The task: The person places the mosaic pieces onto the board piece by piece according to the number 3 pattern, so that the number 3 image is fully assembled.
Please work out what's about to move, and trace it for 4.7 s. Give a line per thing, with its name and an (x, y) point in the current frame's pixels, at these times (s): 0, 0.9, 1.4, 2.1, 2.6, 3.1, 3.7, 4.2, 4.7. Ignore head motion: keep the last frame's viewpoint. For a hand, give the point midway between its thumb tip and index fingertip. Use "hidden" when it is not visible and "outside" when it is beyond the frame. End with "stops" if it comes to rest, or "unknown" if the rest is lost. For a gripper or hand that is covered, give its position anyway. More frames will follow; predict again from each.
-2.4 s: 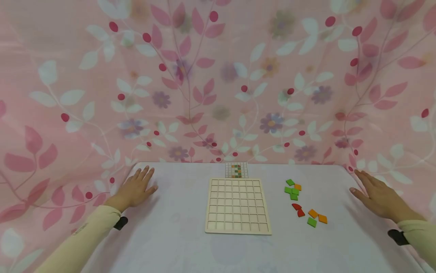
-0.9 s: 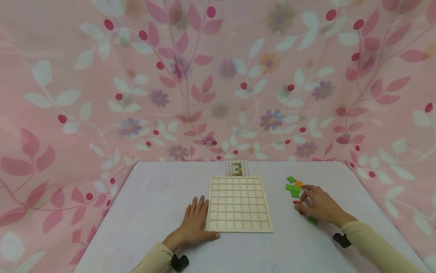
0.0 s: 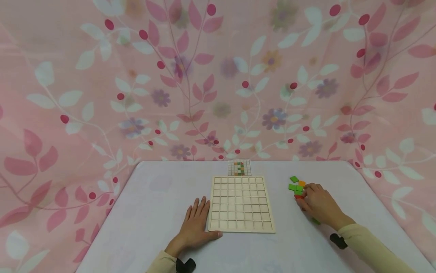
red quarter-circle mosaic piece: (298, 197) (277, 187) (266, 185) (254, 184) (246, 185) stops
right hand: (301, 203) (279, 191) (268, 189) (255, 188) (248, 189) stops

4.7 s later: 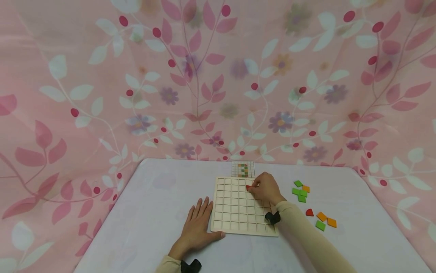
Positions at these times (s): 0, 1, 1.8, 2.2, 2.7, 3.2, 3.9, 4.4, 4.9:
right hand: (249, 192) (250, 190) (251, 191) (251, 190) (251, 191) (253, 184) (297, 186) (298, 190) (295, 192)

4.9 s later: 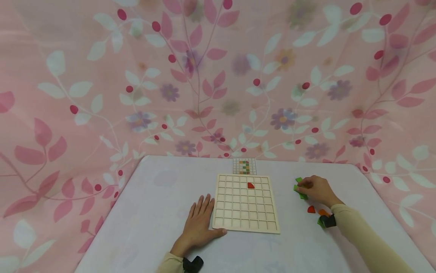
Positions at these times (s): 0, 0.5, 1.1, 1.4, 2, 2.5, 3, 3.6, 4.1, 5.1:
green square mosaic piece: (297, 188) (292, 188) (290, 187) (288, 184) (273, 184) (263, 183) (255, 184) (248, 183) (244, 184) (244, 184)
right hand: (297, 189) (292, 190) (292, 190) (289, 187) (274, 186) (263, 185) (256, 186) (248, 185) stops

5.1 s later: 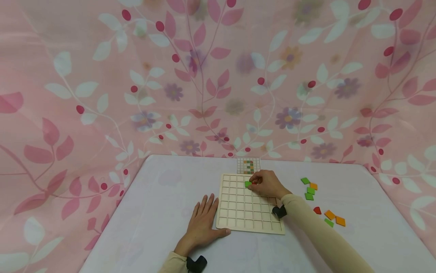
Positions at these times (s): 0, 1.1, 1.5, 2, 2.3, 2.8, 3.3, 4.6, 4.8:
right hand: (248, 186) (247, 187) (248, 187) (248, 186) (250, 183) (281, 177) (308, 178) (316, 188) (317, 188)

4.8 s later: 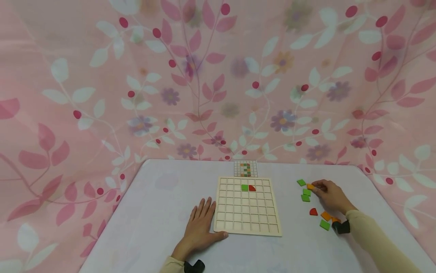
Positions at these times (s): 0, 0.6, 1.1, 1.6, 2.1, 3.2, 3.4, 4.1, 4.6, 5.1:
orange square mosaic piece: (311, 187) (312, 186) (303, 180) (283, 182) (270, 185) (252, 187) (248, 186) (240, 185) stops
right hand: (312, 189) (313, 188) (304, 182) (284, 183) (272, 185) (253, 187) (249, 187) (240, 185) (239, 185) (237, 188)

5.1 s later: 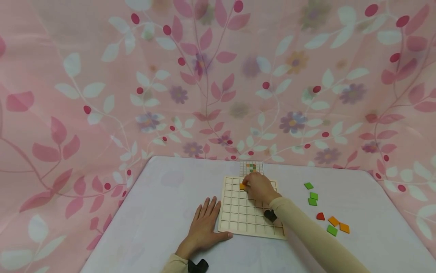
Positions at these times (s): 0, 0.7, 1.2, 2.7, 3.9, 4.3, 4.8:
right hand: (243, 188) (243, 190) (242, 188) (251, 183) (306, 198) (310, 200) (315, 202)

